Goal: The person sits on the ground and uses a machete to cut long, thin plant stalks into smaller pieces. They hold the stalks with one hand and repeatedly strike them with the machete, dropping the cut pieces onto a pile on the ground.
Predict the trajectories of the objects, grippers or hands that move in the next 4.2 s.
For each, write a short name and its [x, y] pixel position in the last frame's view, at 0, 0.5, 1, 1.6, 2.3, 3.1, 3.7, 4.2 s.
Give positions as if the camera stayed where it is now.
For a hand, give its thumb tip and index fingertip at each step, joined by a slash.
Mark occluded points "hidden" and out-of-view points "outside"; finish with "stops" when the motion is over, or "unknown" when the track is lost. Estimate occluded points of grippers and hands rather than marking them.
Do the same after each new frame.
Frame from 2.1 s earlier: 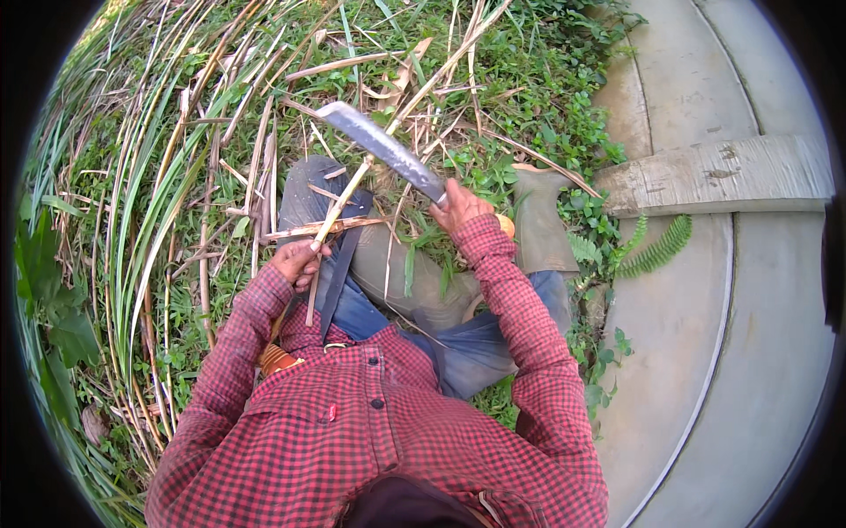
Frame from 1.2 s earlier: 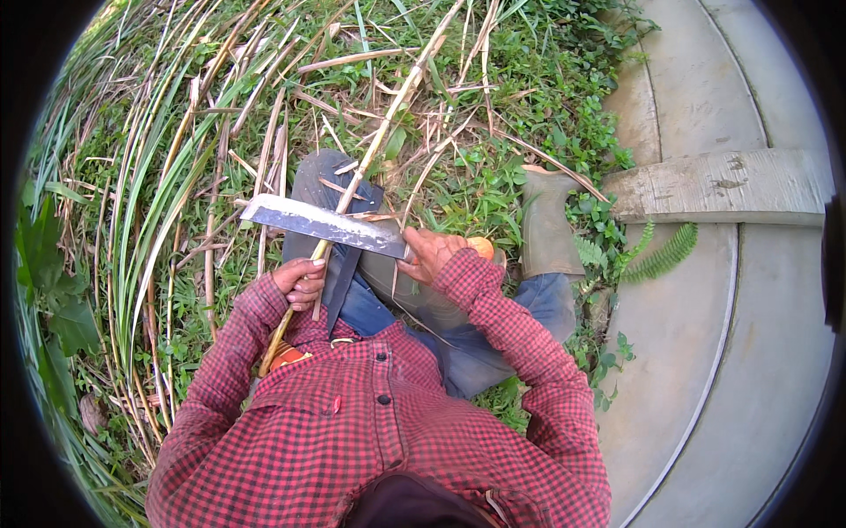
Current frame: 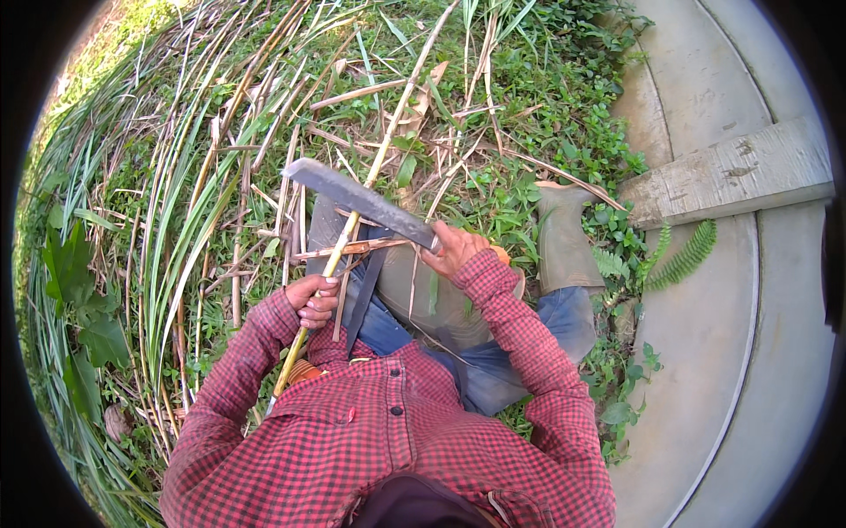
machete with orange handle: [383, 214] [447, 165] [446, 162] [433, 164] [486, 198] [458, 150] [392, 226] [417, 201]
peeled yellow cane stalk: [357, 211] [381, 191] [386, 176] [362, 170] [375, 170] [383, 163] [379, 199] [367, 216]
left hand: [334, 279]/[321, 294] [346, 303]/[330, 316] [340, 298]/[335, 315] [311, 311]/[301, 311] [368, 185]/[360, 187] [358, 195]/[352, 201] [319, 274]/[315, 290] [304, 295]/[302, 312]
right hand: [425, 254]/[442, 236] [457, 224]/[475, 216] [463, 215]/[479, 203] [455, 213]/[469, 209] [481, 241]/[490, 241] [486, 200]/[504, 194] [440, 245]/[452, 224] [461, 229]/[475, 210]

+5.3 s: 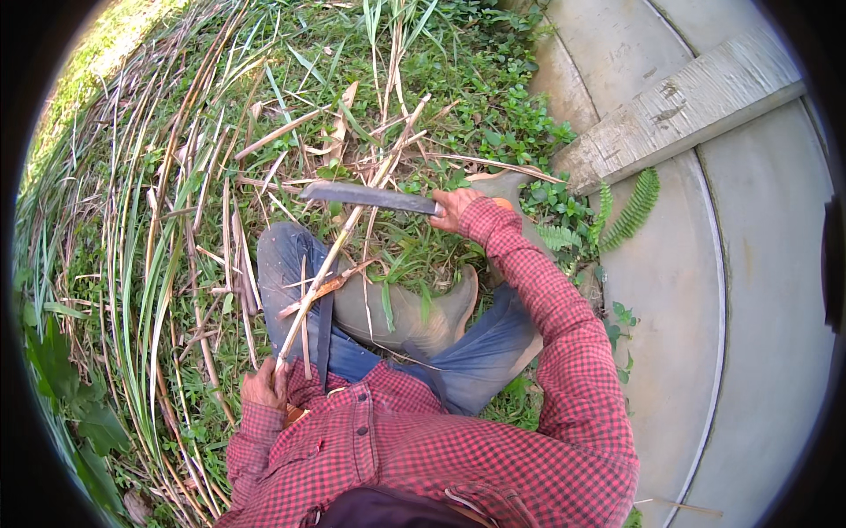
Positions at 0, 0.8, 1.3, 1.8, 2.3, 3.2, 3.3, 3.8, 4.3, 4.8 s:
machete with orange handle: [394, 201] [466, 135] [346, 285] [404, 126] [366, 172] [327, 252] [336, 216] [358, 180] [338, 185] [327, 195]
peeled yellow cane stalk: [330, 259] [324, 246] [304, 242] [298, 234] [304, 261] [297, 278] [300, 280] [297, 274] [281, 268] [282, 263]
left hand: [282, 367]/[277, 371] [273, 364]/[280, 372] [273, 333]/[269, 342] [277, 319]/[279, 347] [285, 339]/[288, 371] [282, 335]/[288, 369] [283, 337]/[289, 373] [281, 342]/[289, 377] [277, 348]/[285, 376] [278, 352]/[283, 376]
right hand: [435, 223]/[442, 205] [469, 180]/[478, 182] [392, 303]/[400, 280] [431, 165]/[448, 155] [394, 199]/[407, 186] [375, 263]/[382, 243] [375, 241]/[387, 227] [385, 211]/[396, 193] [381, 206]/[388, 188] [376, 212]/[378, 187]

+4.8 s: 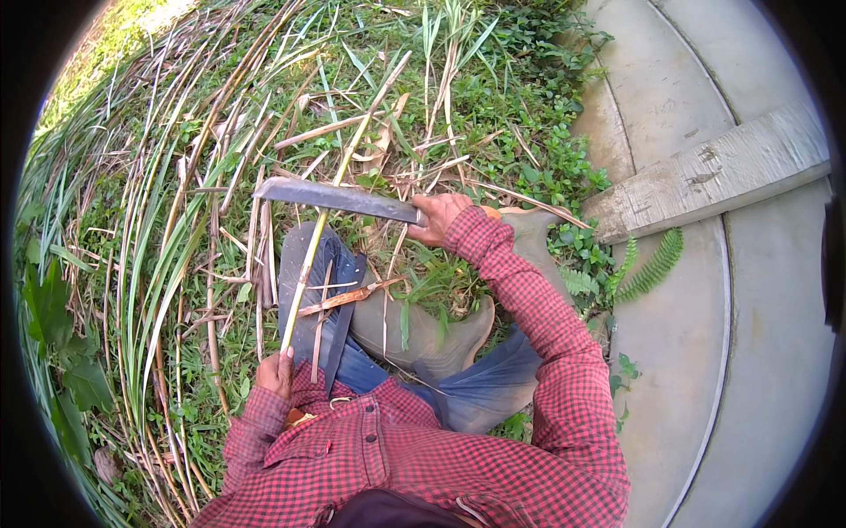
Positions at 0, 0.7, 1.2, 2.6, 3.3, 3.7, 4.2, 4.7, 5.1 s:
machete with orange handle: [366, 203] [430, 118] [397, 156] [407, 223] [440, 175] [480, 158] [458, 149] [471, 131] [465, 136]
peeled yellow cane stalk: [308, 261] [309, 263] [309, 275] [319, 285] [329, 268] [343, 264] [330, 254] [347, 245] [348, 257]
left hand: [288, 349]/[288, 372] [280, 371]/[284, 400] [263, 367]/[259, 404] [267, 355]/[269, 383] [248, 374]/[255, 406] [265, 363]/[272, 378] [253, 352]/[247, 382] [259, 362]/[255, 392] [262, 375]/[258, 405]
right hand: [413, 230]/[419, 205] [440, 157]/[454, 154] [412, 196]/[424, 187] [432, 260]/[445, 251] [464, 213]/[475, 197] [469, 199]/[476, 203] [466, 201]/[477, 194] [480, 173]/[490, 168] [476, 181]/[485, 177]

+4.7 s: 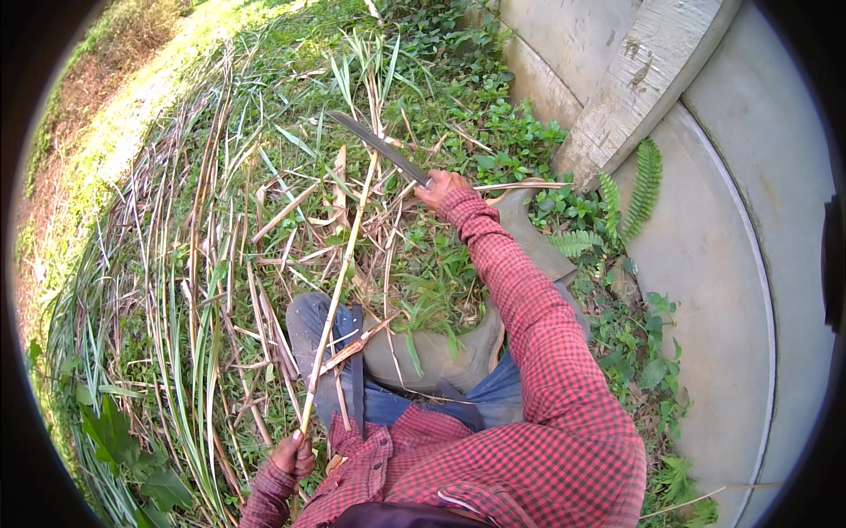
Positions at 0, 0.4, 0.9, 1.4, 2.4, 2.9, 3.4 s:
machete with orange handle: [394, 157] [391, 165] [384, 169] [429, 215] [430, 249] stops
peeled yellow cane stalk: [333, 306] [337, 316] [318, 332] [287, 382] [267, 346] [268, 343] [269, 367]
left hand: [295, 429]/[300, 456] [301, 440]/[307, 466] [291, 433]/[298, 459] [278, 410]/[290, 425] [283, 402]/[275, 404] [273, 399]/[276, 400] [261, 407]/[265, 408]
right hand: [420, 190]/[429, 180] [419, 199]/[430, 191] [413, 195]/[426, 186] [437, 249]/[443, 257] [438, 284]/[442, 291] stops

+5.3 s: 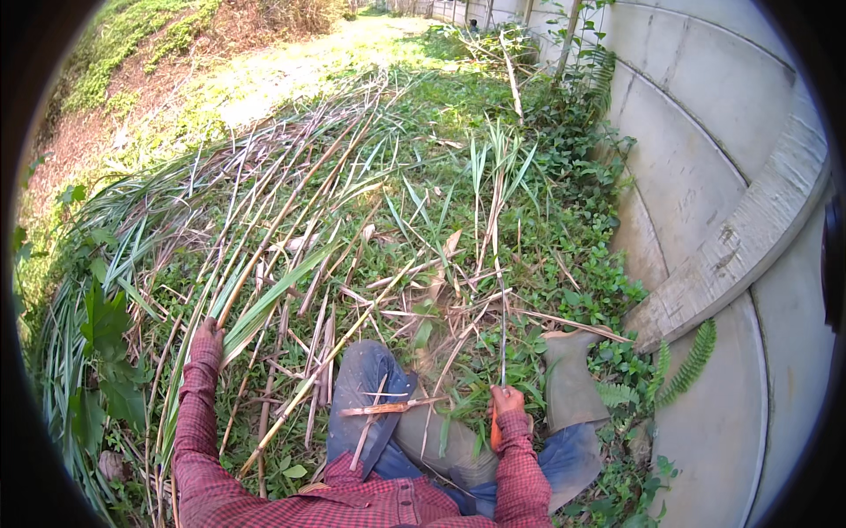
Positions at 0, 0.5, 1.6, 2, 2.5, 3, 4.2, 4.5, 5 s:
machete with orange handle: [504, 359] [504, 358] [504, 346] [500, 347] [501, 350] [492, 352] [481, 347] [476, 345] [488, 351]
cane stalk with dry tan sheath: [172, 416] [172, 416] [176, 413] [133, 312] [182, 400] [161, 391] [199, 405] [217, 334] [294, 357]
long orange-brown cane stalk: [251, 264] [237, 250] [226, 357] stops
left hand: [222, 331]/[216, 323] [211, 309]/[204, 307] [197, 397]/[190, 386] [152, 254]/[146, 247] [189, 406]/[174, 397] [161, 409]/[155, 402] [232, 369]/[229, 369] [282, 255]/[275, 262] [315, 357]/[301, 351]

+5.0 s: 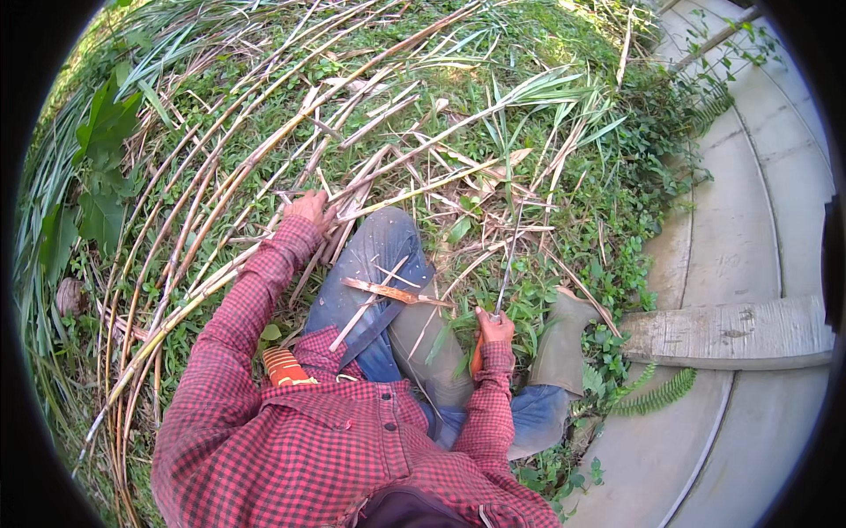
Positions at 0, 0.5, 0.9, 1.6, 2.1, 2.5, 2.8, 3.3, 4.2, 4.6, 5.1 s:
machete with orange handle: [506, 277] [504, 243] [365, 47] [489, 216] [389, 250] [526, 205] [568, 201] [591, 218] [499, 238] [490, 236] [479, 254]
cane stalk with dry tan sheath: [330, 202] [321, 194] [309, 182] [345, 144] [458, 178] [334, 237] [319, 252] [416, 209] [398, 221] [396, 205] [387, 245]
left hand: [337, 210]/[323, 198] [323, 200]/[311, 200] [302, 190]/[287, 192] [358, 140]/[348, 140] [495, 176]/[491, 168] [368, 218]/[356, 173] [292, 267]/[282, 256] [294, 257]/[288, 251] [320, 246]/[309, 241] [364, 248]/[352, 245] [329, 263]/[329, 235]
right hand: [480, 310]/[486, 316] [501, 293]/[511, 292] [425, 114]/[451, 94] [455, 253]/[462, 253] [390, 219]/[390, 208] [483, 186]/[482, 176] [545, 176]/[545, 167] [572, 236]/[569, 237] [488, 242]/[482, 249] [476, 244]/[474, 249] [470, 263]/[470, 265]

